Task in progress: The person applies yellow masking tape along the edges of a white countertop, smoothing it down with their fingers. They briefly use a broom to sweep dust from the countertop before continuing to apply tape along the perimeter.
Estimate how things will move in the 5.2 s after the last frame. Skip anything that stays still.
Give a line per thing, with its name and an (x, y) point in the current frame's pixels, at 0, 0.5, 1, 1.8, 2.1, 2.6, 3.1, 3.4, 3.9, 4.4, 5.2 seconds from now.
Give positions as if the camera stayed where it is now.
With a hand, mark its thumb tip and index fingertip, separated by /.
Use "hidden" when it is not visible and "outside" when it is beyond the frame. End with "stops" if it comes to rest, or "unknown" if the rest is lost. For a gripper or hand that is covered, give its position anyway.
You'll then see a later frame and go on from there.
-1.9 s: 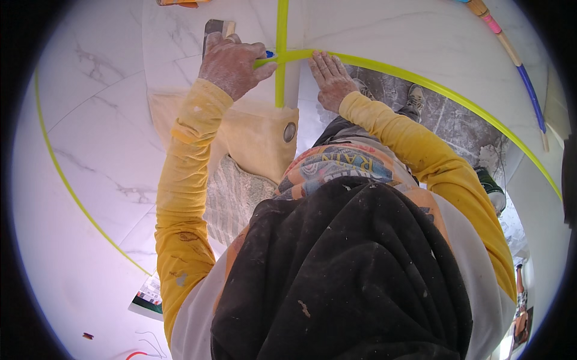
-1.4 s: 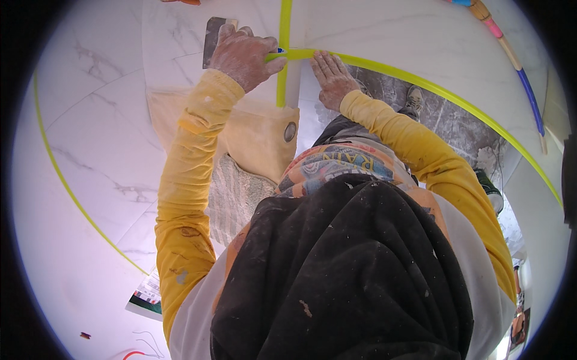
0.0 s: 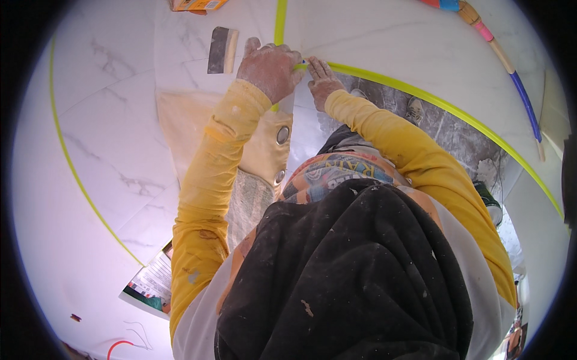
yellow masking tape roll: (298, 65) (295, 62) (294, 59) (292, 59) (290, 62) (289, 65) (295, 67) (298, 77) (217, 118) (228, 134) (225, 105)
metal scraper with wooden handle: (223, 50) (223, 50) (223, 51) (255, 25) (271, 3) (333, 69) (308, 62) (306, 61) (329, 40) (236, 41) (236, 41)
left hand: (300, 74)/(293, 63) (308, 74)/(302, 64) (313, 78)/(310, 64) (310, 77)/(305, 65) (309, 76)/(303, 65) (302, 75)/(295, 62) (310, 86)/(302, 73) (313, 98)/(305, 88) (206, 124)/(214, 123) (227, 153)/(226, 138) (237, 112)/(229, 106)
right hand: (317, 91)/(317, 81) (320, 43)/(312, 32) (249, 50)/(247, 47) (284, 24)/(270, 25) outside (340, 73)/(342, 61) (309, 65)/(315, 62) (305, 65)/(310, 66) (321, 41)/(326, 35) (334, 79)/(323, 56) (438, 106)/(437, 87)

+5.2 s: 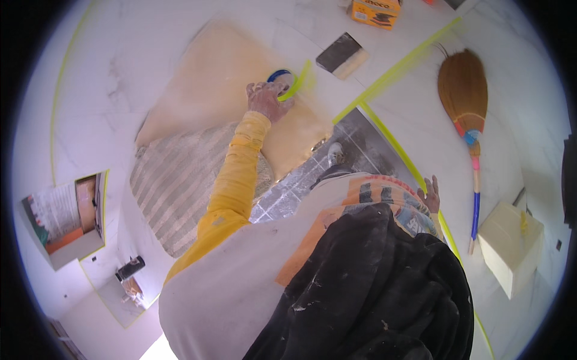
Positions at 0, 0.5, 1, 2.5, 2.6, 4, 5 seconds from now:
yellow masking tape roll: (283, 85) (282, 64) (283, 62) hidden hidden hidden hidden
left hand: (291, 99)/(284, 88) (295, 74)/(287, 66) (391, 110)/(364, 104) (420, 154)/(414, 160) (421, 157)/(415, 162) (462, 271)/(456, 271) (470, 299)/(467, 298)
right hand: (419, 190)/(425, 178) (412, 236)/(419, 228) (410, 270)/(415, 266) (412, 181)/(424, 174) (413, 183)/(425, 176) (365, 309)/(361, 307) (367, 286)/(361, 285)

